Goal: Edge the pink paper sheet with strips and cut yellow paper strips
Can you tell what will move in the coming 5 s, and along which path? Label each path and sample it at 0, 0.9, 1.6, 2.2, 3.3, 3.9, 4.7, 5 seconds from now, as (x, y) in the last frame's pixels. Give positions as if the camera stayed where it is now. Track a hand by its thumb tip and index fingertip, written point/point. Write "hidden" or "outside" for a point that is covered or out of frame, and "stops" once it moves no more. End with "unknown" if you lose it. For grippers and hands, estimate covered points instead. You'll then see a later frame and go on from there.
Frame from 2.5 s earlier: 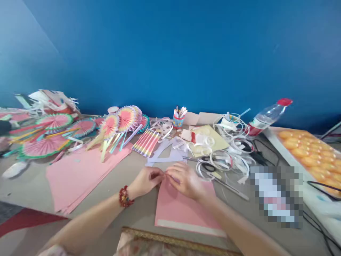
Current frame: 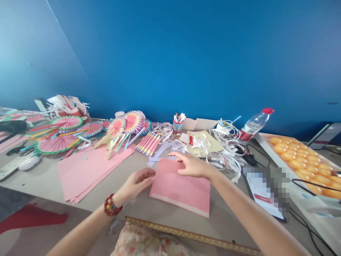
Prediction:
pink paper sheet: (181, 186) (175, 189) (175, 191) (173, 191) (173, 191) (170, 190) (170, 196) (170, 196)
white tape backing strip: (180, 204) (180, 204) (196, 204) (194, 203) (194, 202) (176, 193) (251, 111) hidden
left hand: (155, 178)/(157, 177) (155, 204)/(150, 216) (156, 209)/(153, 221) (156, 209)/(154, 222) (158, 210)/(154, 223) (146, 205)/(142, 220) (141, 210)/(136, 229) (140, 209)/(136, 228)
right hand: (182, 170)/(169, 156) (166, 190)/(160, 184) (159, 212)/(160, 215) (159, 214)/(160, 218) (161, 213)/(160, 219) (186, 193)/(187, 198) (241, 126)/(231, 126) (189, 139)/(185, 138)

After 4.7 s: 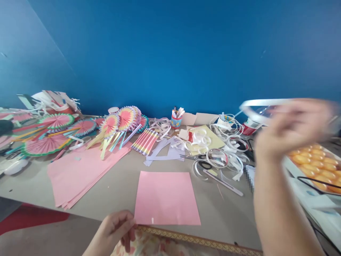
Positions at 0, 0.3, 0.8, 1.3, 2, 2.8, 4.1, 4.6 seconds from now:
lavender paper strip: (164, 158) (164, 158) (160, 158) (161, 159) (158, 171) (160, 177) (161, 171) (161, 171)
left hand: (137, 216)/(132, 234) (136, 214)/(133, 233) (125, 206)/(126, 209) (138, 189)/(143, 180) (147, 169)/(143, 171) (143, 174)/(144, 176) (142, 172)/(145, 169) (142, 172)/(146, 168)
right hand: (247, 121)/(234, 121) (188, 136)/(184, 135) (165, 157)/(162, 157) (169, 158)/(165, 158) (171, 172)/(170, 172) (176, 176)/(173, 178) (177, 172)/(178, 174) (177, 172)/(178, 173)

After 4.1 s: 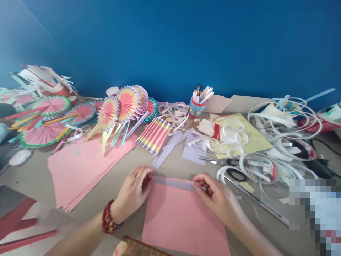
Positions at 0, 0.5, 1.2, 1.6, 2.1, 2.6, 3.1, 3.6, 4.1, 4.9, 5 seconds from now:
left hand: (148, 179)/(153, 176) (149, 179)/(154, 174) (147, 178)/(155, 169) stops

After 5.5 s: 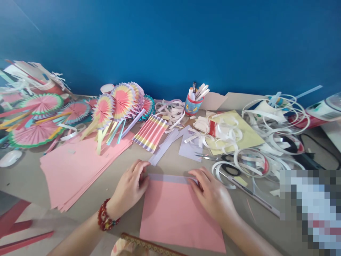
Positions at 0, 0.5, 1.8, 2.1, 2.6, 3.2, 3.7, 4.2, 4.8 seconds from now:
lavender paper strip: (170, 178) (169, 185) (173, 200) (172, 201) stops
lavender paper strip: (164, 146) (164, 146) (164, 146) (164, 146) (164, 146) (160, 155) (162, 150) (174, 148) (189, 189)
left hand: (144, 176)/(150, 167) (143, 177)/(150, 175) (141, 184)/(150, 179) (138, 184)/(147, 180) (139, 185)/(150, 180) (143, 185)/(150, 176) (143, 185)/(149, 177) (142, 186)/(149, 177) (141, 192)/(150, 176)
right hand: (195, 180)/(189, 176) (198, 183)/(189, 182) (204, 196)/(190, 189) (201, 188)/(193, 186) (163, 156)/(159, 155) (164, 155)/(160, 155) (161, 151)/(159, 153) (159, 138)/(158, 137) (169, 187)/(171, 187)

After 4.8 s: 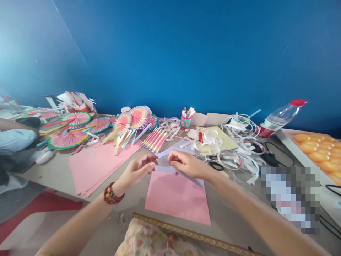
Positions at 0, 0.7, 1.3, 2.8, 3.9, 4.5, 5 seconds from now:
lavender paper strip: (184, 173) (173, 195) (170, 198) (164, 208) stops
left hand: (153, 163)/(157, 160) (159, 178)/(157, 180) (151, 191)/(151, 193) (147, 199)/(147, 201) (144, 200)/(146, 201) stops
right hand: (170, 164)/(171, 165) (177, 195)/(175, 189) (186, 200)/(187, 204) (182, 207)/(181, 208) (181, 209)/(180, 208) stops

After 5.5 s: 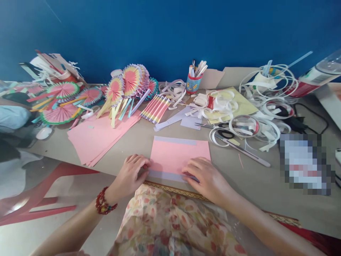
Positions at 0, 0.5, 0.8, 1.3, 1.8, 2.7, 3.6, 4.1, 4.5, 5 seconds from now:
lavender paper strip: (167, 176) (171, 177) (171, 177) (170, 172) (170, 168) (170, 168) (170, 168) hidden hidden hidden
lavender paper rectangle: (192, 121) (192, 121) (192, 121) (192, 121) (192, 121) (202, 85) (223, 163) (238, 161) (234, 160) (234, 160)
left hand: (145, 169)/(148, 168) (145, 169)/(148, 171) (145, 169)/(148, 172) (144, 165)/(149, 166) (163, 138)/(168, 137) (184, 141)/(191, 137) (224, 148)/(227, 149) (228, 178)/(225, 178) (227, 176)/(220, 174) (223, 166)/(225, 165)
right hand: (184, 175)/(184, 175) (200, 179)/(196, 181) (202, 180)/(197, 183) (200, 178)/(194, 177) (203, 142)/(198, 143) (221, 91)/(216, 93) (243, 179)/(237, 163) (256, 174)/(242, 174) (249, 182)/(239, 183) (245, 177)/(238, 176)

